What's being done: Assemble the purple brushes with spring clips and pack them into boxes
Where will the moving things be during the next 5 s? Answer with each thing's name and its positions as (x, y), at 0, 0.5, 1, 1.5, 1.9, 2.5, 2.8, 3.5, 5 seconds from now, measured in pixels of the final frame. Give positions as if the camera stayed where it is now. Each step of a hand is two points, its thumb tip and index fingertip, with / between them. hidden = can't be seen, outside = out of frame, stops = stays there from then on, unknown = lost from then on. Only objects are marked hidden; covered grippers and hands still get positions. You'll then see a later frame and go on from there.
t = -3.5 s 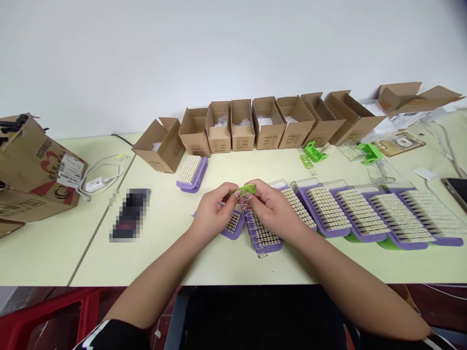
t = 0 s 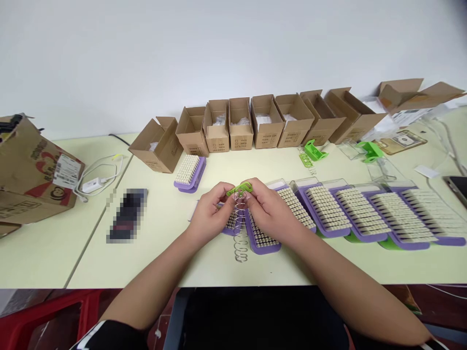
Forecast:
small green clip plate with coil spring: (241, 195) (242, 192) (241, 189) (244, 185) (238, 182) (240, 186) (240, 186) (242, 188) (242, 190)
left hand: (239, 196)/(238, 198) (238, 197)/(238, 196) (235, 198)/(239, 197) (239, 195)/(236, 193) (235, 192)/(234, 181) (240, 200)/(241, 177) (240, 200)/(242, 179) (241, 202)/(243, 176) (243, 204)/(248, 182)
right hand: (245, 195)/(241, 198) (243, 192)/(239, 186) (241, 199)/(237, 190) (241, 199)/(240, 188) (242, 196)/(243, 189) (243, 201)/(241, 196) (244, 200)/(244, 195) stops

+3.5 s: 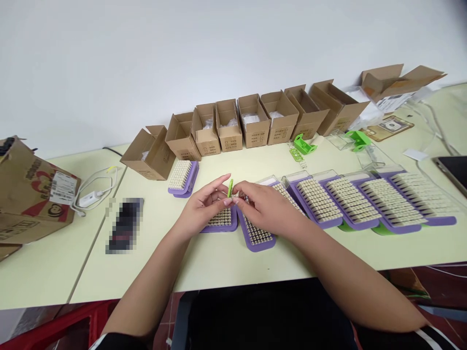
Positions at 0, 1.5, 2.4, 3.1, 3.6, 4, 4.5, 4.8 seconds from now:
small green clip plate with coil spring: (231, 189) (229, 191) (231, 192) (226, 194) (236, 197) stops
left hand: (229, 202)/(230, 176) (232, 204)/(235, 182) (232, 204)/(235, 184) (226, 195)/(229, 184) (230, 200)/(235, 189) (229, 201)/(236, 190) (230, 200)/(234, 193) (231, 198)/(232, 192)
right hand: (237, 200)/(237, 199) (233, 200)/(234, 197) (230, 194)/(237, 190) (234, 193)/(234, 192) (230, 193)/(238, 201) (232, 194)/(236, 202) stops

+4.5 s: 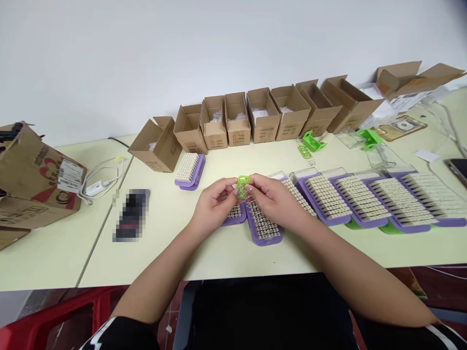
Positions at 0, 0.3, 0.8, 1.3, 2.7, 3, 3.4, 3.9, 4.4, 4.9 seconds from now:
small green clip plate with coil spring: (243, 189) (244, 190) (245, 188) (247, 188) (247, 192) (275, 172) (289, 163) (275, 167) (255, 184) (232, 174)
purple brush with cream bristles: (231, 212) (231, 212) (231, 212) (231, 212) (231, 212) (219, 212) (212, 189) (214, 197) (220, 208) (216, 211)
left hand: (241, 192)/(244, 186) (241, 191)/(242, 185) (241, 191)/(242, 186) (243, 191)/(244, 187) (234, 197)/(245, 190) (212, 231)/(216, 201) (211, 213)/(206, 180) (214, 213)/(203, 189) (243, 217)/(237, 183) (230, 174)/(235, 172)
right hand: (246, 188)/(250, 197) (245, 189)/(249, 195) (241, 191)/(245, 194) (242, 195)/(247, 196) (252, 179)/(256, 185) (276, 160)/(284, 169) (287, 155)/(290, 155) (282, 157)/(282, 156) (253, 179)/(255, 171) (307, 149)/(307, 141)

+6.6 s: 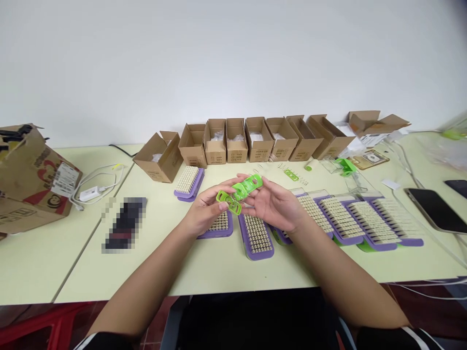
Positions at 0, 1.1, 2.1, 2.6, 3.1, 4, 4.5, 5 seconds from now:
small green clip plate with coil spring: (230, 202) (232, 196) (230, 194) (231, 194) (234, 191) stops
green plastic bracket: (248, 186) (276, 168) (280, 171) (277, 173) (277, 177) (273, 177) (276, 177) (278, 176)
left hand: (228, 204)/(234, 194) (231, 195)/(236, 191) (229, 194)/(234, 191) (229, 195)/(235, 190) (233, 200)/(237, 186) (233, 204)/(242, 194) stops
right hand: (260, 175)/(238, 177) (282, 170)/(280, 153) (283, 184)/(287, 161) (281, 188)/(284, 164) (281, 184)/(279, 164) (285, 174)/(277, 158) (286, 177)/(280, 159) (289, 174)/(282, 158)

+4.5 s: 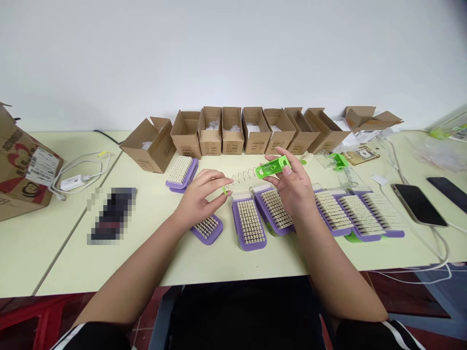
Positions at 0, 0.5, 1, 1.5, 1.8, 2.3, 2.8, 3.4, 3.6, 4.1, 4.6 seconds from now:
small green clip plate with coil spring: (231, 184) (233, 183) (232, 184) (233, 184) (232, 184) (228, 186) (237, 286) (252, 284) (263, 277) (255, 266) (255, 266)
green plastic bracket: (272, 168) (274, 167) (273, 168) (275, 167) (275, 167) (266, 173) (275, 251) (269, 255) (280, 268) (278, 258) (264, 251)
purple brush with cream bristles: (206, 227) (206, 227) (206, 227) (206, 227) (206, 227) (206, 227) (206, 227) (206, 227) (206, 227) (208, 217) (187, 233)
left hand: (228, 194)/(237, 183) (228, 195)/(237, 183) (228, 196)/(237, 184) (229, 195)/(237, 184) (228, 195)/(237, 185) (229, 197)/(238, 185) (222, 246)/(238, 236) (228, 246)/(243, 241) (231, 252)/(250, 250) (215, 232)/(210, 199) (182, 245)/(189, 213)
right hand: (283, 168)/(277, 150) (287, 165)/(279, 149) (280, 171)/(278, 150) (281, 171)/(278, 150) (281, 170)/(279, 149) (266, 183)/(269, 165) (260, 280)/(259, 230) (255, 269)/(250, 234) (268, 278)/(266, 249) (267, 269)/(263, 242) (254, 263)/(250, 243)

